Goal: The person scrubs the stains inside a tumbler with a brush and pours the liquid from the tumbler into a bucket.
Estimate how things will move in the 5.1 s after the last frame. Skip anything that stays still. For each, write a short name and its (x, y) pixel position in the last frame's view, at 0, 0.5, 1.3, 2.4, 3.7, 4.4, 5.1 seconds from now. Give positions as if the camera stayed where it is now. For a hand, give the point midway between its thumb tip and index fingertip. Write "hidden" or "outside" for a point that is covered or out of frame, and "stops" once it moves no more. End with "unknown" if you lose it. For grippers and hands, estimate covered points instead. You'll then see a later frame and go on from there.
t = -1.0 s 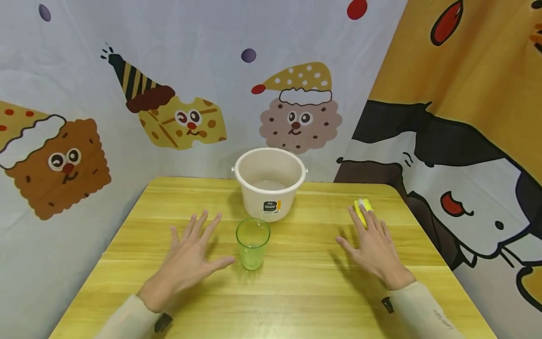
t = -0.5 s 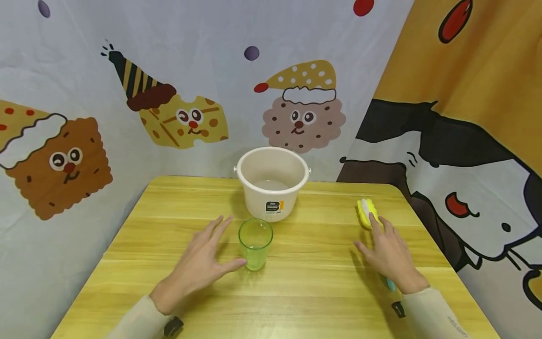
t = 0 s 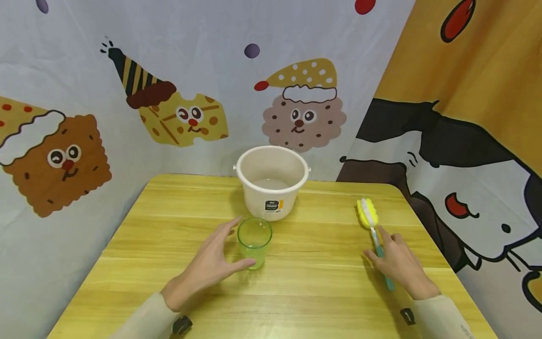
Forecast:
yellow sponge brush with blue handle: (376, 237) (376, 239) (377, 239) (375, 236) (363, 229) (354, 221) (339, 219)
right hand: (375, 239) (375, 245) (380, 250) (379, 248) (370, 236) (363, 228) (351, 224)

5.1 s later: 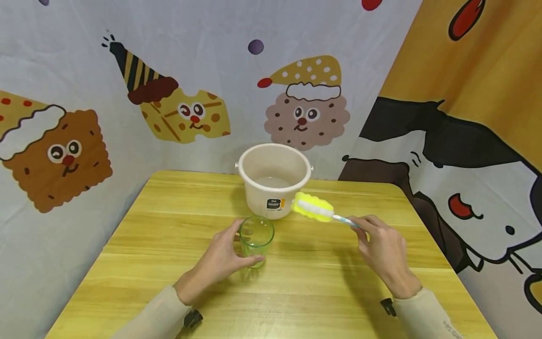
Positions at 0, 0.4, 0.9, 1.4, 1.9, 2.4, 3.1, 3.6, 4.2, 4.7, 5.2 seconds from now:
yellow sponge brush with blue handle: (342, 219) (330, 218) (317, 216) (306, 211) (299, 207) (288, 209) (270, 214) (264, 220) (263, 222) (263, 223) (265, 214)
right hand: (353, 224) (342, 220) (335, 215) (327, 209) (312, 199) (294, 200) (272, 209) (267, 216) (266, 223) (267, 223) (266, 214)

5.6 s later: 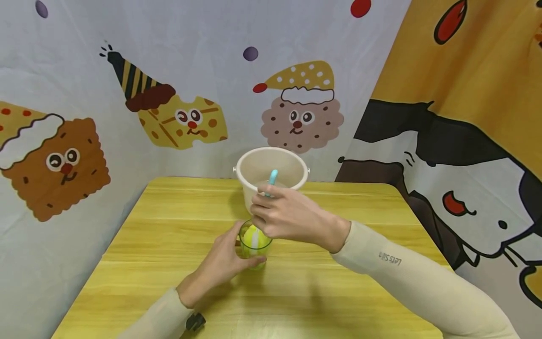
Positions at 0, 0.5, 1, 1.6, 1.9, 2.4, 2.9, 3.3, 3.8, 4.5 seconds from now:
right hand: (263, 210) (267, 206) (265, 211) (265, 205) (269, 208) (270, 217) (266, 221) (259, 221) (254, 215) (259, 212)

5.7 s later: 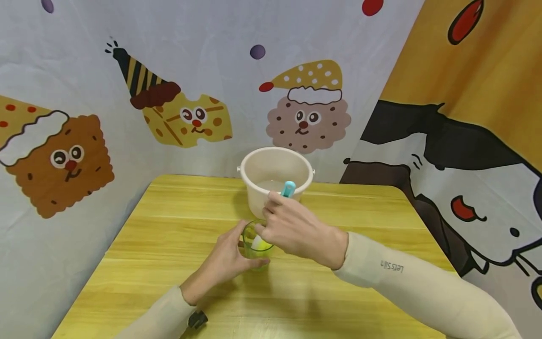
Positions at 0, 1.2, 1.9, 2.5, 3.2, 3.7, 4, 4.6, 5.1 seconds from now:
right hand: (271, 228) (257, 222) (262, 213) (272, 219) (275, 219) (268, 224) (271, 220) (274, 218) (280, 219)

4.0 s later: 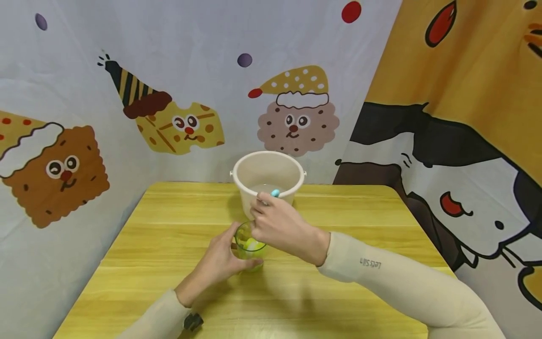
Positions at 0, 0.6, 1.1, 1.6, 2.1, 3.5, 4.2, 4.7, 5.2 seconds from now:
yellow sponge brush with blue handle: (262, 225) (265, 219) (269, 221) (266, 219) (260, 216) (269, 214) (265, 214) stops
right hand: (262, 222) (264, 220) (270, 220) (263, 216) (259, 216) (267, 223) (258, 218) (262, 211) (262, 216)

